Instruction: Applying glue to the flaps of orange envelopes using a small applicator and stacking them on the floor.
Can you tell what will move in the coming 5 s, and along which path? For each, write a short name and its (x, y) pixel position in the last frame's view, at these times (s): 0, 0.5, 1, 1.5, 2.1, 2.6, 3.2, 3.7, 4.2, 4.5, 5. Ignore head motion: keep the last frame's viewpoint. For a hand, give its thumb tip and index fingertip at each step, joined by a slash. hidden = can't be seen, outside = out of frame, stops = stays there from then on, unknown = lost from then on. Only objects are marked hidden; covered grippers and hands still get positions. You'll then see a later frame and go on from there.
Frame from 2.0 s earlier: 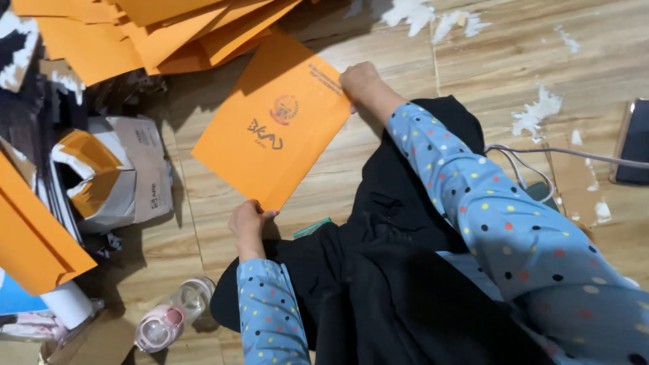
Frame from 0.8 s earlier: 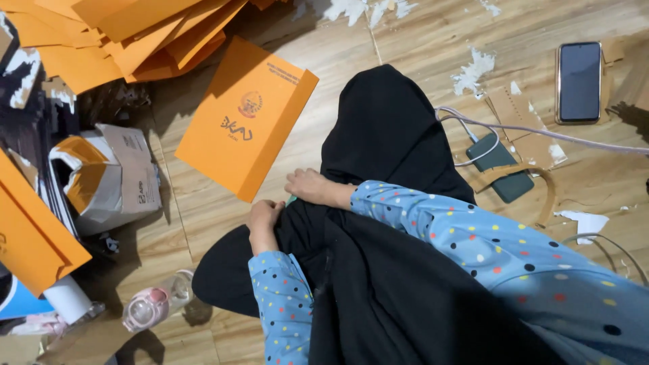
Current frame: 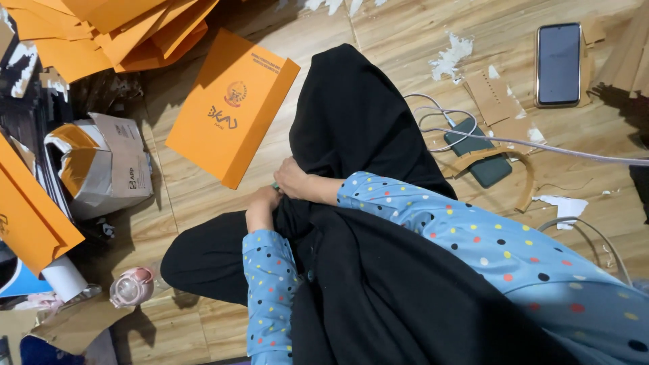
orange printed envelope: (232, 106) (232, 106) (228, 99) (236, 100) (217, 99) (230, 100) (220, 103) (227, 94) (229, 92) (231, 93) (209, 115)
small green applicator: (276, 187) (271, 177) (274, 168) (235, 152) (292, 61) (257, 101) (264, 150) (269, 186) (275, 189) stops
left hand: (280, 190)/(273, 197) (285, 190)/(279, 198) (253, 170)/(250, 171) (252, 174)/(243, 170) (240, 169)/(231, 167) (246, 173)/(243, 168) (241, 172)/(237, 163) (257, 160)/(250, 158) (257, 159)/(249, 155) (258, 158)/(254, 160) (221, 157)/(229, 157)
right hand: (282, 186)/(285, 177) (285, 175)/(287, 170) (291, 167)/(285, 164) (260, 160)/(253, 152) (317, 67)/(315, 58) (283, 115)/(270, 103) (266, 193)/(254, 191) (280, 189)/(282, 180) (280, 187)/(283, 182) (273, 171)/(279, 168) (259, 136)/(266, 142)

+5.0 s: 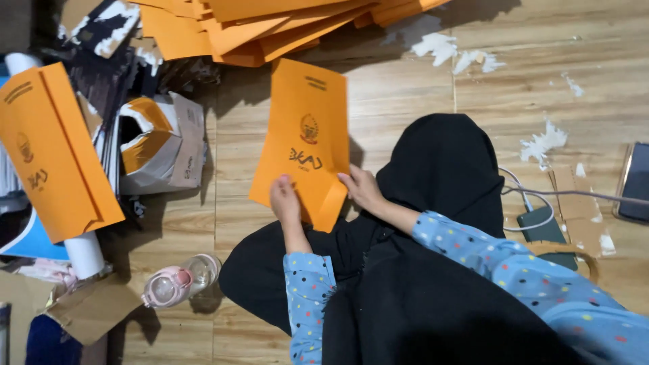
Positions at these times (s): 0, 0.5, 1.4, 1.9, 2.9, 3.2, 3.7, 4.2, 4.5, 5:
orange printed envelope: (304, 142) (383, 78) (308, 135) (310, 130) (313, 138) (312, 138) (308, 135) (304, 144) stops
left hand: (287, 178)/(291, 179) (249, 190)/(252, 182) (280, 187)/(262, 188) (316, 188)/(293, 181) (323, 188)/(303, 165) (323, 186)/(303, 165) (322, 187)/(303, 168) (354, 204)/(331, 169) (348, 199)/(333, 171) (349, 200)/(332, 172)
right hand: (340, 175)/(343, 182) (391, 143)/(386, 145) (351, 145)/(363, 139) (369, 156)/(367, 135) unknown

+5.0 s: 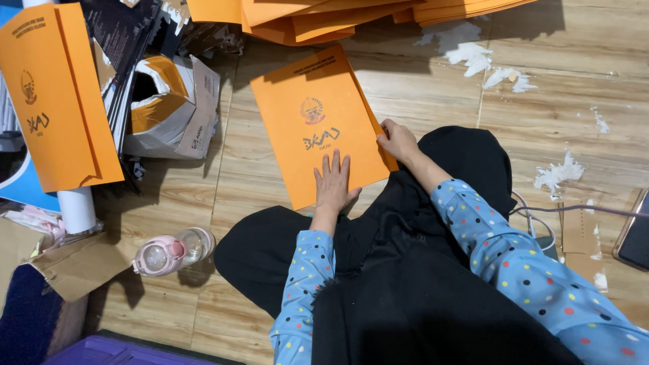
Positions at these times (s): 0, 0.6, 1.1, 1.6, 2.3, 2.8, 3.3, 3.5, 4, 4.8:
orange printed envelope: outside outside outside (338, 7) (315, 156) (318, 129) (320, 134) (335, 131) (315, 128) (321, 125)
orange printed envelope: hidden hidden hidden hidden hidden hidden hidden hidden outside (327, 14)
left hand: (360, 189)/(347, 157) (359, 190)/(348, 157) (360, 185)/(347, 158) (316, 153)/(327, 148) (261, 181)/(261, 171) (291, 168)/(277, 158) (301, 172)/(287, 150) (317, 182)/(307, 158) (335, 196)/(333, 159) (336, 181)/(333, 152)
right hand: (378, 138)/(382, 131) (371, 132)/(378, 128) (376, 65)/(383, 31) (365, 47)/(360, 53) (367, 115)/(361, 118) (365, 112)/(371, 107) (373, 105)/(368, 97) (386, 97)/(383, 87) (331, 74)/(327, 70) (341, 47)/(344, 39)

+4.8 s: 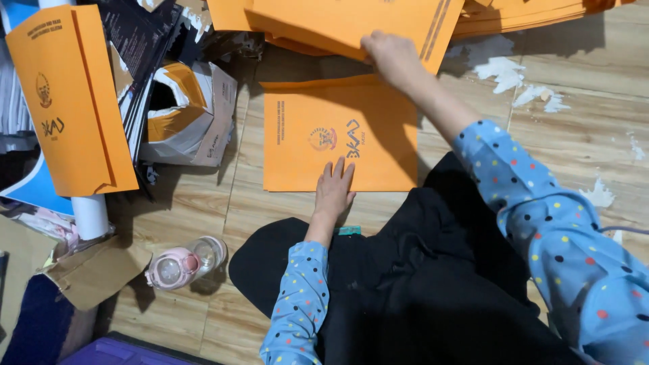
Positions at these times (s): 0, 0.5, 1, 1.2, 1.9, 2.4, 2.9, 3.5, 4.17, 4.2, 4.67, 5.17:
orange printed envelope: (339, 135) (343, 132) (341, 146) (338, 156) (316, 191) (422, 125) hidden hidden hidden hidden hidden hidden
orange printed envelope: (355, 20) (441, 23) (443, 48) (450, 48) (384, 142) (354, 124) (363, 129) (349, 138) (314, 180) (314, 188) hidden hidden
orange printed envelope: hidden hidden hidden hidden hidden hidden hidden hidden (365, 97) (357, 107) (349, 134) (352, 135)
left hand: (351, 194)/(350, 164) (338, 179)/(330, 162) (331, 101)/(337, 87) (311, 97)/(314, 100) (279, 156)/(276, 154) (342, 186)/(342, 183) (322, 173)/(325, 168) (343, 189)/(346, 187) (360, 184)/(359, 188) (361, 185)/(360, 190) (348, 187)/(348, 186) (351, 188)/(351, 183)
right hand: (368, 56)/(372, 48) (478, 51)/(478, 45) (476, 122)/(474, 123) (487, 116)/(485, 115) (371, 199)/(365, 188) (337, 171)/(332, 165) (363, 199)/(360, 183) (375, 143)/(379, 120) (357, 152)/(351, 149) (353, 164)/(346, 161) (373, 189)/(379, 181) outside

